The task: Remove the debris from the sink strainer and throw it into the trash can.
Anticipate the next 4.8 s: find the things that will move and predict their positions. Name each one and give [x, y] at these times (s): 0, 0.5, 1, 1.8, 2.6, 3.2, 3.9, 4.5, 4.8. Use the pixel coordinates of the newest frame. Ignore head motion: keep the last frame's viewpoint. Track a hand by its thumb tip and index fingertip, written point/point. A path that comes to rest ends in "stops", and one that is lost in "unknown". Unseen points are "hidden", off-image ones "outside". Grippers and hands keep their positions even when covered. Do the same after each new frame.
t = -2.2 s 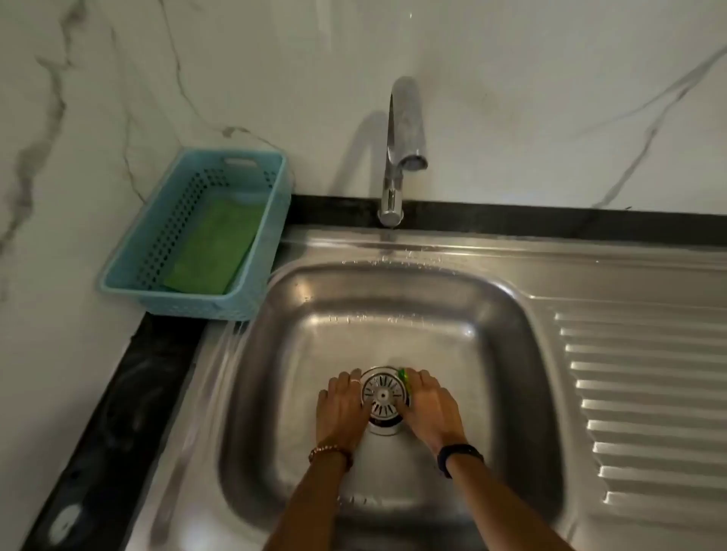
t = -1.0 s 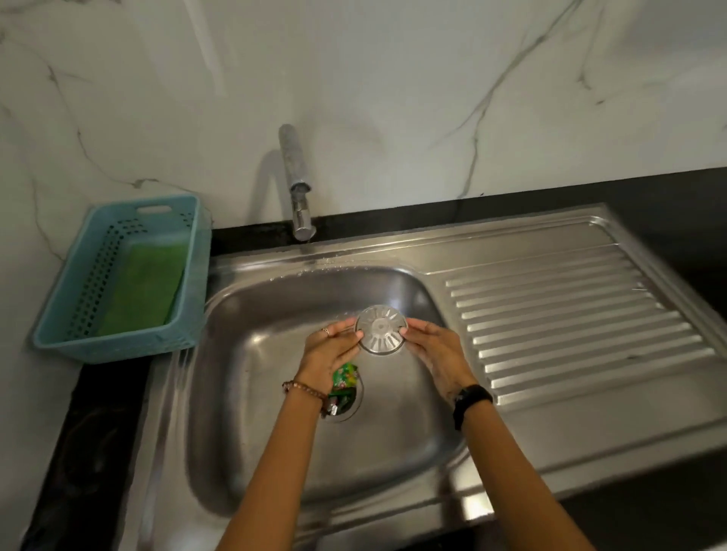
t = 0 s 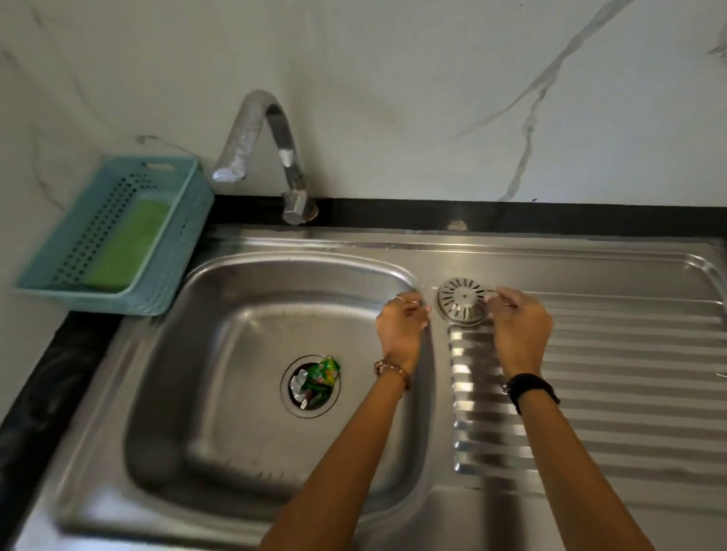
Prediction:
large green printed wrapper: [324, 373] [324, 373] [328, 362] [326, 364] outside outside stops
tiny silver wrapper scrap: hidden [297, 375] [292, 372] [284, 366] outside hidden hidden hidden hidden
left hand: [425, 309]/[422, 302] [294, 372]/[292, 377] [300, 364]/[296, 365] [278, 368]/[284, 372] outside outside outside [283, 374]/[291, 374] [320, 378]/[316, 376]
right hand: [491, 295]/[496, 287] [330, 365]/[343, 361] [333, 355]/[340, 358] [332, 374]/[330, 376] outside outside outside [332, 367]/[328, 370] [328, 357]/[339, 359]

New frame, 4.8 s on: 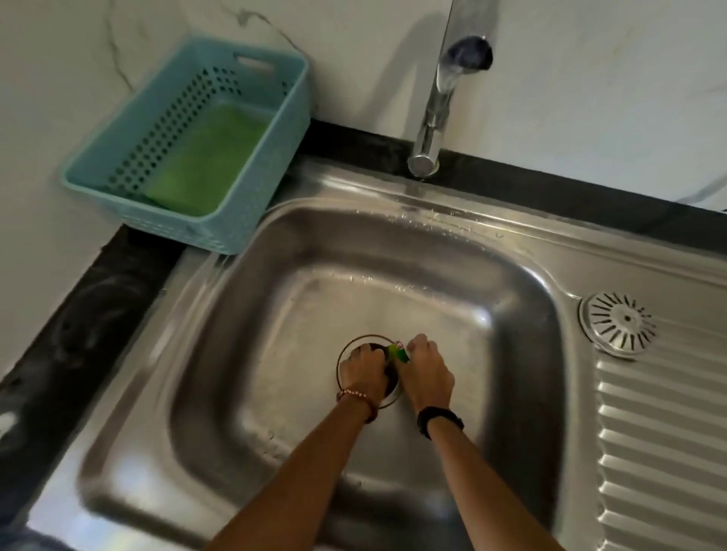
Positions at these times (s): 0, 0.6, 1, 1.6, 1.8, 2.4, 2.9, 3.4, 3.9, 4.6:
green and yellow wrapper scrap: [398, 353] [403, 345] outside outside outside hidden hidden hidden hidden hidden
dark green and white wrapper scrap: [372, 366] [373, 366] outside outside outside outside stops
left hand: [385, 366]/[377, 361] [368, 372]/[367, 367] outside outside outside outside outside [362, 369]/[362, 358] [349, 363]/[348, 361] outside
right hand: [400, 345]/[410, 349] [402, 353]/[406, 355] outside outside outside outside outside [389, 367]/[390, 369] [397, 370]/[392, 369] outside

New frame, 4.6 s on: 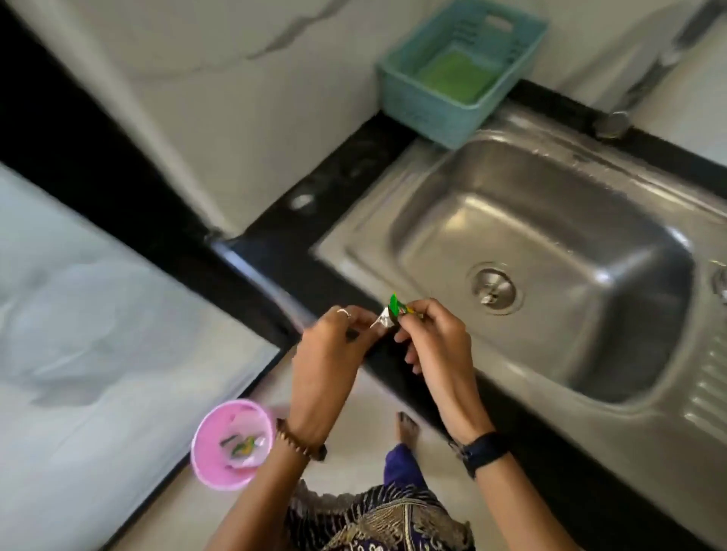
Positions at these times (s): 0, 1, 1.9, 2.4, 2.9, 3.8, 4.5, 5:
small green wrapper scrap: [400, 308] [239, 436] hidden hidden hidden hidden hidden hidden
small silver foil scrap: [383, 319] [214, 448] hidden hidden hidden hidden hidden hidden
silver foil strip: hidden hidden hidden [439, 316] [428, 309] [386, 286] [178, 495] [220, 454]
crumpled silver and yellow wrapper scrap: [488, 298] [488, 298] [488, 298] [488, 298] [517, 283] [408, 280] [192, 472] [234, 450]
left hand: [386, 325]/[386, 327] [233, 444]/[230, 448] [512, 280]/[503, 316] [492, 263]/[490, 267] [444, 311]/[434, 293] [377, 282]/[374, 274] [182, 498]/[175, 499] [224, 455]/[228, 452]
right hand: [399, 313]/[397, 320] [242, 429]/[244, 436] [527, 292]/[506, 310] [494, 277]/[500, 292] [519, 284]/[518, 294] [407, 290]/[405, 296] [201, 469]/[201, 464] [230, 439]/[229, 442]

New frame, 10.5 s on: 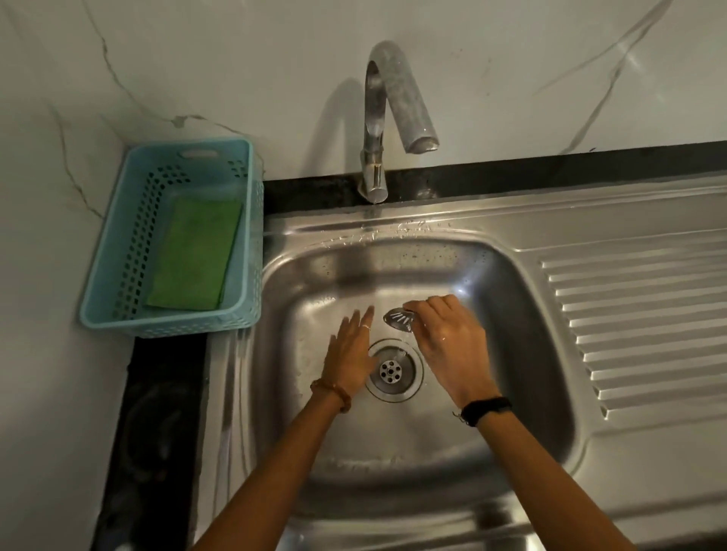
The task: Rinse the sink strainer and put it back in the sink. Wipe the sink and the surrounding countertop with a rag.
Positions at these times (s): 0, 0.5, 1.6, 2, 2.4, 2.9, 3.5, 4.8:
round metal sink strainer: [401, 319] [393, 369] stops
green rag: [195, 253] [195, 253] [182, 227] [104, 202] [339, 301] [324, 260] [315, 236] [414, 245]
left hand: [379, 356]/[368, 304] [382, 409]/[376, 369] [159, 276]/[136, 241] [141, 216]/[87, 158] [270, 207]/[286, 185] [285, 284]/[253, 233] [234, 275]/[222, 265] [259, 290]/[243, 243]
right hand: [414, 323]/[411, 312] [421, 363]/[414, 355] [194, 255]/[206, 225] [65, 167]/[69, 90] [372, 241]/[337, 251] unknown

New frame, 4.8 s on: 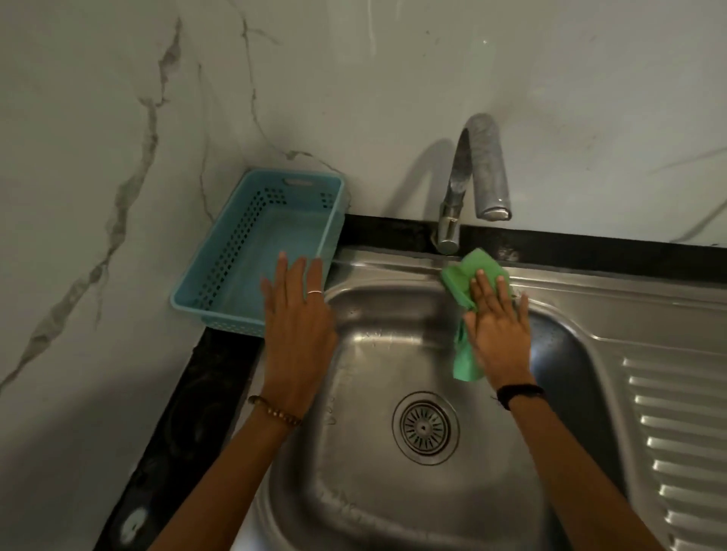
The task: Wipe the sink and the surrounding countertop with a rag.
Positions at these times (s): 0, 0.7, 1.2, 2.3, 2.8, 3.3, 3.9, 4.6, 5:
green rag: [475, 304] [397, 275] [561, 317] [584, 318] [677, 328] outside [596, 317] [658, 325] [602, 311]
left hand: [314, 312]/[312, 267] [373, 295]/[353, 260] [370, 317]/[348, 257] [441, 360]/[418, 295] [579, 368]/[567, 298] [560, 322]/[558, 271] [540, 309]/[542, 273] [553, 320]/[547, 269] [588, 340]/[565, 278]
right hand: [472, 310]/[481, 276] [358, 283]/[355, 250] [533, 306]/[552, 283] [587, 306]/[579, 306] unknown

